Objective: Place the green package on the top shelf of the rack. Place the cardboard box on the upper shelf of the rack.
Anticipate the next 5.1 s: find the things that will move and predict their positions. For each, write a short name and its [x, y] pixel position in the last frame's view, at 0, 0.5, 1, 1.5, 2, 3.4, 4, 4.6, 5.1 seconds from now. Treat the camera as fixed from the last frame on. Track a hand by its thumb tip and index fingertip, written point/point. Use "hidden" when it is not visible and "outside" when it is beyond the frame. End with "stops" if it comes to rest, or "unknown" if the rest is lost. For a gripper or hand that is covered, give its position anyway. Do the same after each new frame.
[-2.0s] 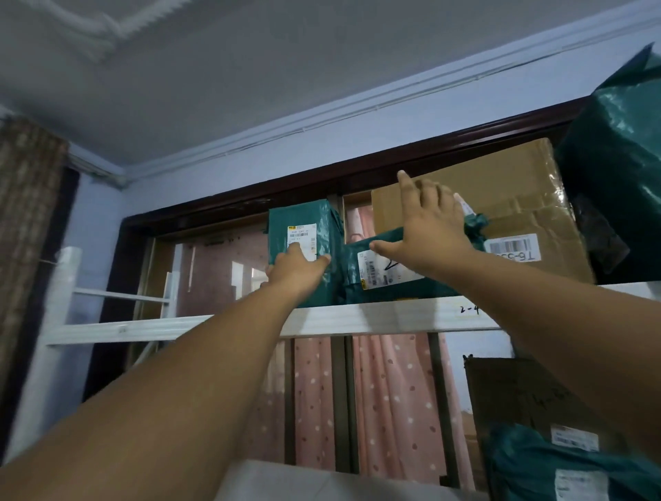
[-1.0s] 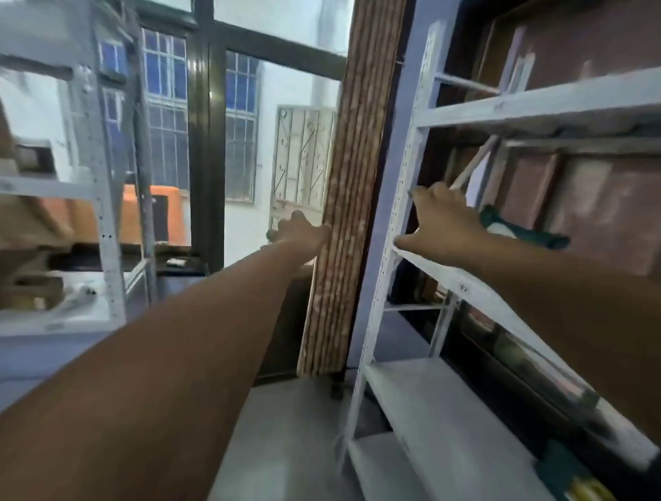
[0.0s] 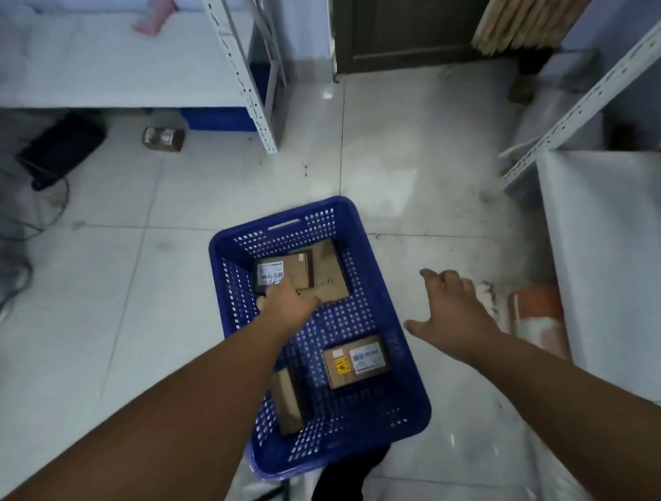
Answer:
cardboard box with yellow sticker, marked 2-3: [355, 361] [355, 361] [350, 358] [346, 359] [343, 339] hidden hidden hidden hidden
cardboard box marked 4-3: [287, 400] [287, 400] [293, 389] [301, 390] [310, 384] hidden hidden hidden hidden
left hand: [320, 293]/[291, 284] [308, 366]/[283, 349] [297, 382]/[278, 358] [302, 386]/[294, 365] [310, 373]/[296, 360] unknown
right hand: [401, 319]/[424, 268] [372, 382]/[373, 346] [362, 385]/[346, 341] [353, 383]/[350, 336] [337, 366]/[364, 318] unknown

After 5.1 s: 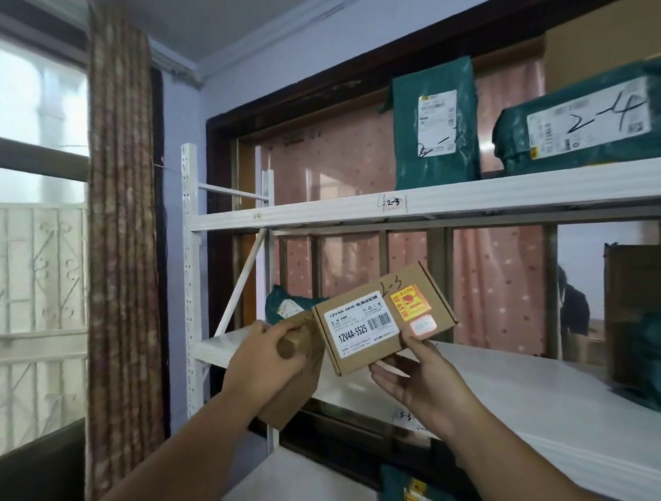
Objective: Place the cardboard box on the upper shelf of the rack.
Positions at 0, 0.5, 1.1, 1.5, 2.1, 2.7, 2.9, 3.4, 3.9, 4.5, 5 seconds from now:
cardboard box with yellow sticker, marked 2-3: [384, 317] [450, 256] [437, 136] [437, 137] [422, 157] [419, 165] [416, 162] [421, 157] stops
cardboard box marked 4-3: [290, 372] [347, 320] [342, 272] [340, 275] [341, 277] [341, 277] [346, 272] [355, 271] [438, 201] [641, 193] outside
left hand: [304, 352]/[301, 318] [358, 302]/[357, 272] [354, 248]/[354, 220] [351, 253]/[352, 222] [350, 253]/[353, 220] [348, 254]/[349, 220] [350, 251]/[348, 218] [315, 237]/[309, 214] [415, 187]/[405, 182] [590, 210]/[582, 187] [658, 326]/[645, 298]
right hand: [400, 333]/[395, 328] [466, 287]/[458, 280] [438, 156]/[439, 156] [437, 151]/[474, 139] [454, 158]/[463, 159] [459, 159]/[471, 154] [441, 164]/[453, 141] [377, 271]/[383, 242] [463, 206]/[467, 197] outside outside

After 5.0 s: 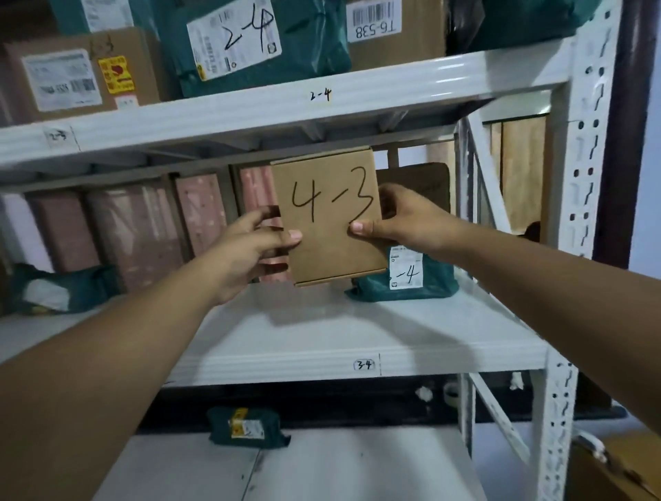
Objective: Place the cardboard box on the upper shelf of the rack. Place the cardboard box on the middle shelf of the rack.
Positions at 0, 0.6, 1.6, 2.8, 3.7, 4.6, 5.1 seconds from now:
cardboard box marked 4-3: [330, 216] [323, 279] [280, 436] [210, 456] [242, 445] hidden hidden
left hand: [299, 240]/[291, 217] [295, 309]/[285, 282] [249, 475]/[235, 433] [191, 499]/[188, 477] [231, 485]/[232, 464] outside outside
right hand: [351, 229]/[361, 201] [343, 299]/[351, 263] [307, 450]/[307, 404] [217, 478]/[232, 442] [239, 486]/[248, 464] outside outside

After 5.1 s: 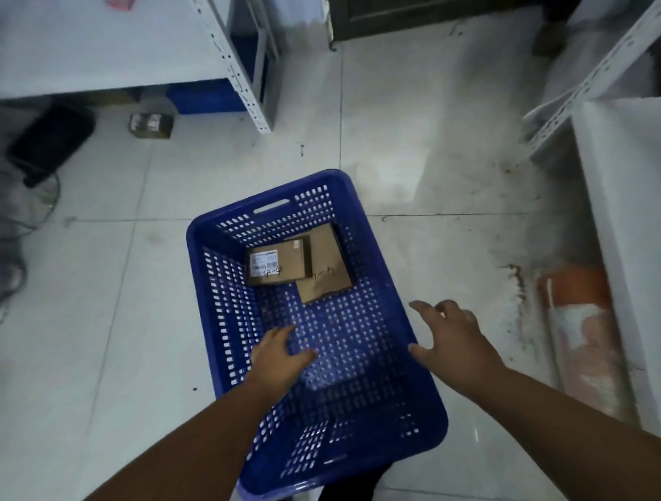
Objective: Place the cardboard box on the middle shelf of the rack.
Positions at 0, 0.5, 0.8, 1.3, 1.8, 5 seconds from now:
blue plastic basket: [318, 331] [318, 327] [332, 329] [414, 343] [420, 361] hidden
left hand: [316, 348]/[293, 323] [339, 370]/[318, 344] [353, 393]/[326, 358] [445, 440]/[396, 386] [384, 352]/[353, 325] unknown
right hand: [408, 342]/[414, 297] [420, 366]/[418, 368] [437, 352]/[436, 360] [512, 322]/[506, 321] [520, 355]/[516, 327] unknown

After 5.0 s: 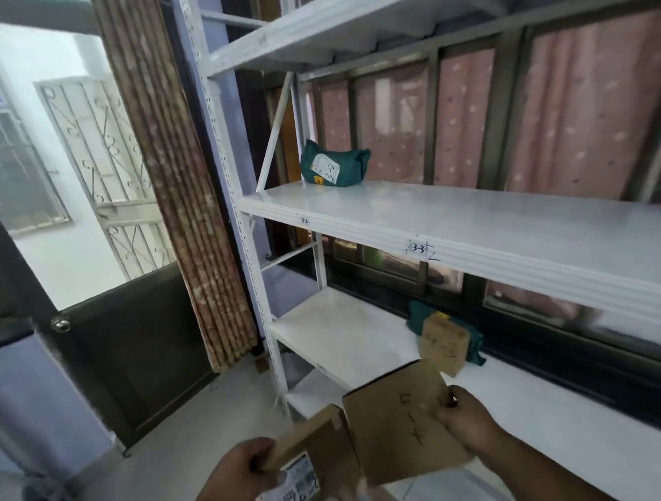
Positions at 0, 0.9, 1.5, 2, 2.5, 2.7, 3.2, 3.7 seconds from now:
cardboard box with white label, marked 4-4: hidden [454, 488] [503, 468] [546, 461] [531, 456] [531, 450] [586, 447] [640, 453]
plain cardboard box marked 4-4: hidden outside [655, 399] outside outside stops

